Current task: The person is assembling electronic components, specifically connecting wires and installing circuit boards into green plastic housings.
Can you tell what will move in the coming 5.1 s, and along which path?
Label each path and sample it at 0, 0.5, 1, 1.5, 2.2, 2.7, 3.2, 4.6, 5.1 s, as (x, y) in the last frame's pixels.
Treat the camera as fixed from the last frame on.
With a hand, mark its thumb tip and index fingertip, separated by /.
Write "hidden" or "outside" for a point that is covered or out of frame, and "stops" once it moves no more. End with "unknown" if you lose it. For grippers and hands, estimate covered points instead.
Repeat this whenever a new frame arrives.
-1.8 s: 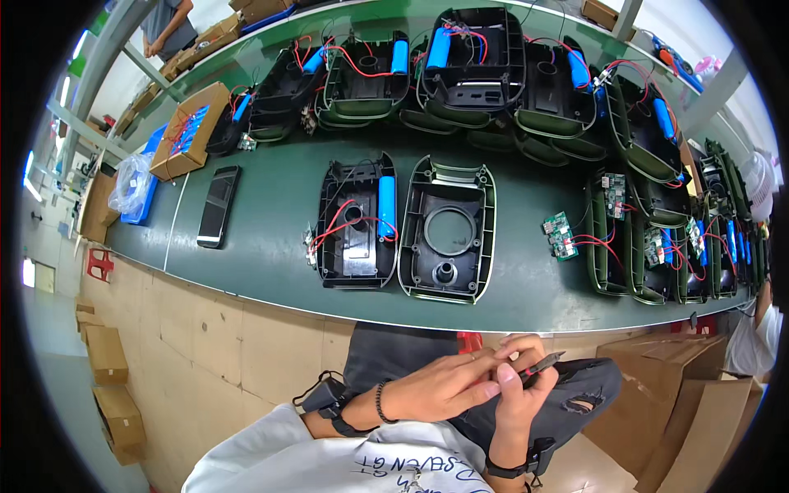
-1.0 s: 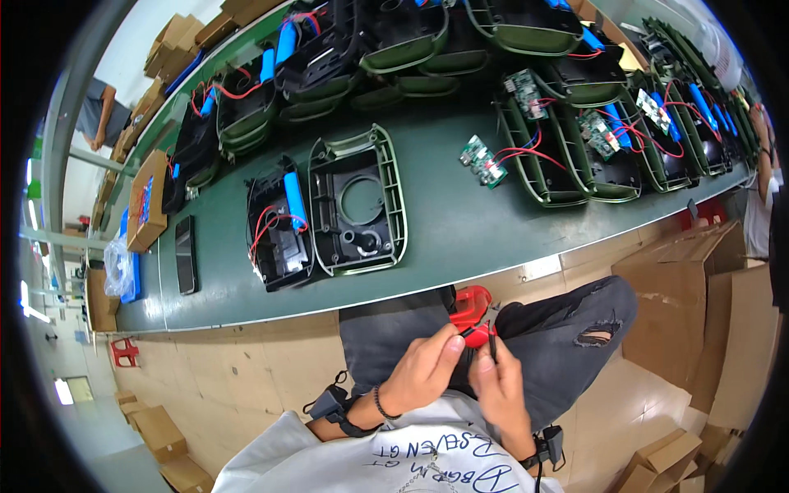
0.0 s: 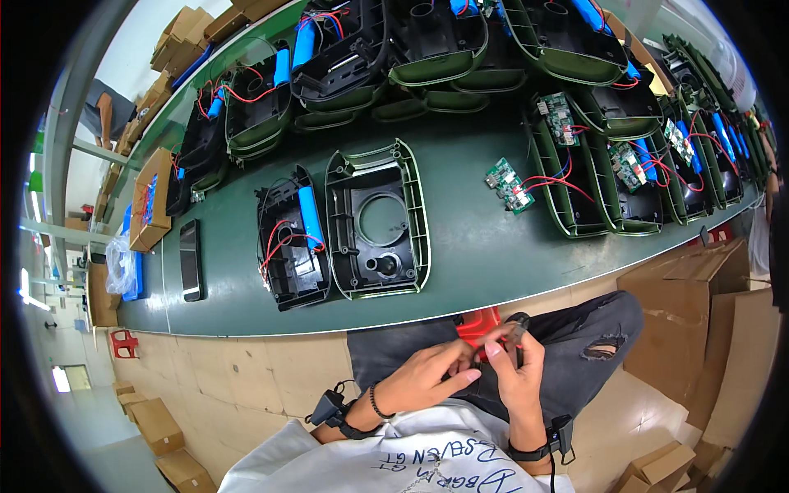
small black-handled wire cutters: (514, 335) (532, 340) (530, 340) (488, 207) (490, 222) (514, 225) (515, 295) (519, 240) (514, 236)
left hand: (473, 377)/(473, 358) (481, 351)/(474, 339) (489, 370)/(484, 351) (442, 257)/(438, 238) (461, 248)/(444, 181) (486, 283)/(502, 215) (496, 330)/(504, 279) (501, 315)/(496, 236) (495, 318)/(491, 244)
right hand: (485, 344)/(490, 350) (510, 345)/(509, 334) (501, 339)/(506, 339) (457, 243)/(463, 198) (519, 187)/(508, 212) (528, 202)/(529, 223) (512, 252)/(514, 234) (499, 277)/(514, 206) (494, 306)/(520, 205)

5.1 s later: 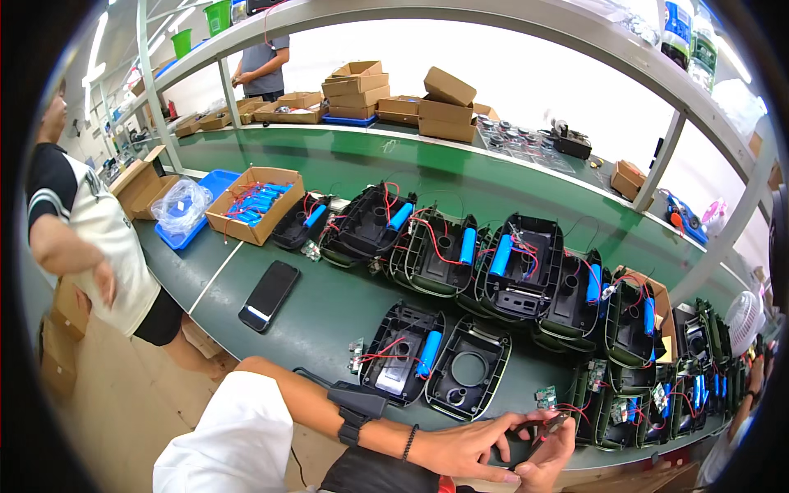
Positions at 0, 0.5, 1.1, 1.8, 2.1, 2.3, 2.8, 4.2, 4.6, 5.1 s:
small black-handled wire cutters: (545, 431) (537, 435) (514, 441) (523, 437) (525, 445) (519, 444) (519, 437) (516, 448) (525, 440) (529, 439)
left hand: (513, 473)/(522, 431) (511, 478)/(518, 427) (510, 475)/(518, 441) (508, 480)/(516, 440) (511, 479)/(516, 445) (507, 482)/(511, 448) (509, 480)/(516, 439) (508, 490)/(531, 436) (513, 480)/(520, 438) (508, 480)/(518, 445)
right hand: (519, 465)/(556, 416) (515, 469)/(541, 419) (536, 450)/(541, 415) (533, 452)/(538, 420) (536, 452)/(539, 422) (535, 454)/(539, 423) (537, 454)/(541, 419) (537, 453)/(542, 418) (526, 461)/(542, 416) (523, 470)/(539, 418)

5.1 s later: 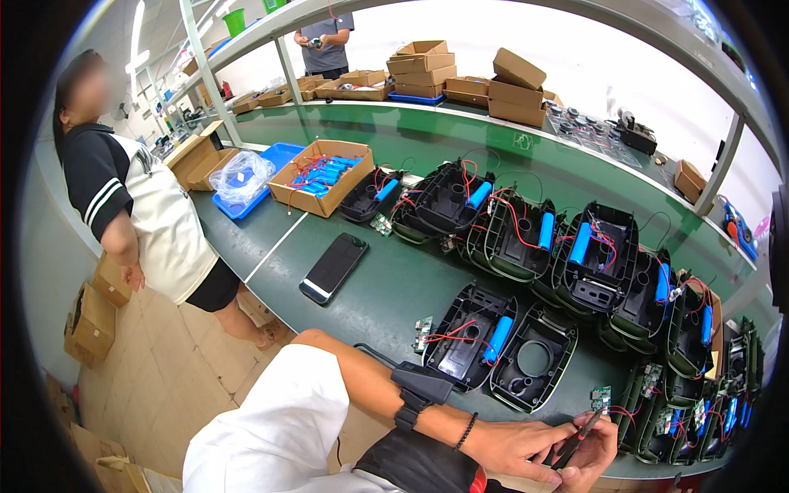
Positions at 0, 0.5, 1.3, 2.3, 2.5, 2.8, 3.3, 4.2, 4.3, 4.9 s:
small black-handled wire cutters: (578, 439) (568, 444) (579, 440) (584, 447) (571, 445) (583, 443) (565, 449) (575, 454) stops
left hand: (551, 479)/(564, 444) outside/(566, 447) (549, 485)/(567, 453) (545, 490)/(576, 440) outside/(583, 427) (545, 490)/(574, 447) outside/(582, 439) (550, 492)/(556, 467) (551, 492)/(556, 465) outside/(553, 467)

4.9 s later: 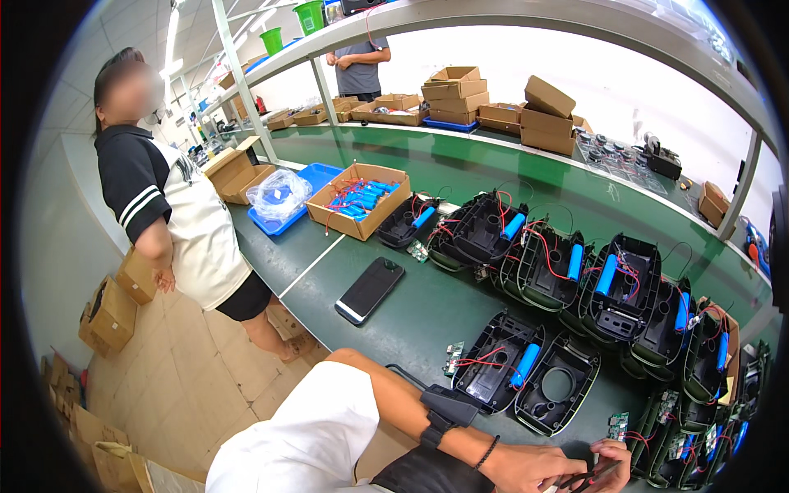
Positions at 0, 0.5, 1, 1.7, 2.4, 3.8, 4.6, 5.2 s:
small black-handled wire cutters: (588, 477) (572, 466) (574, 467) (588, 467) (584, 472) (566, 469) (576, 470) (573, 474)
left hand: outside/(567, 490) outside/(574, 481) outside/(571, 485) outside/(567, 486) outside/(571, 489) outside/(567, 487) outside/(594, 474) outside/(576, 486)
right hand: outside/(607, 446) outside/(605, 446) outside/(606, 446) outside/(607, 448) outside/(607, 446) outside/(606, 448) outside/(606, 448) (599, 491)/(607, 448)

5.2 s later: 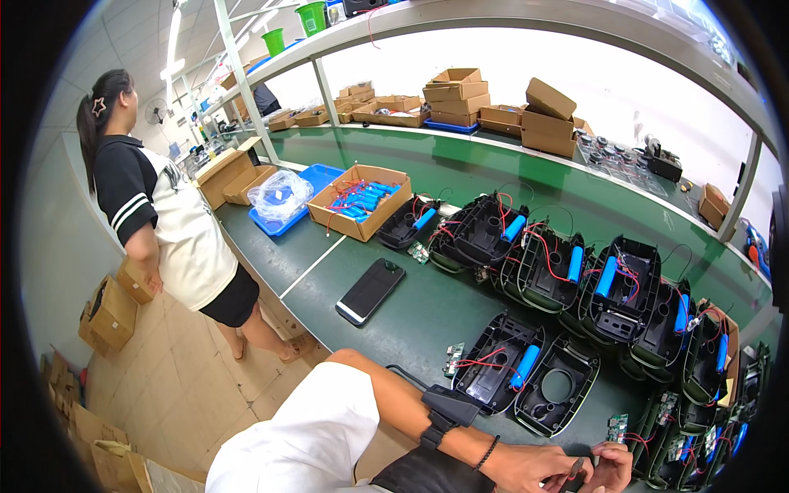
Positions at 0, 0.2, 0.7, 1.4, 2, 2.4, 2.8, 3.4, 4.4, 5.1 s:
left hand: outside/(575, 487) outside/(561, 492) outside/(557, 492) outside outside outside outside outside outside/(575, 487) outside

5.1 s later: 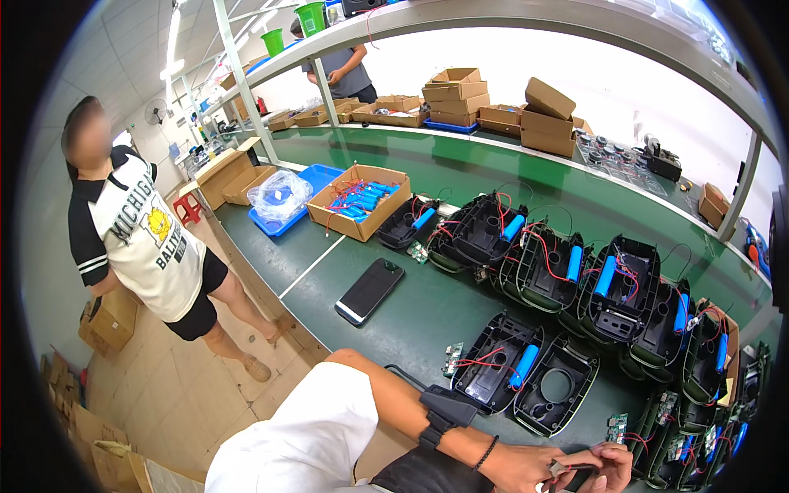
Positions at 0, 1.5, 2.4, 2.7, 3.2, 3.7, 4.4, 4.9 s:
left hand: outside outside/(570, 492) outside outside/(572, 491) outside outside outside/(577, 492) outside/(596, 471)

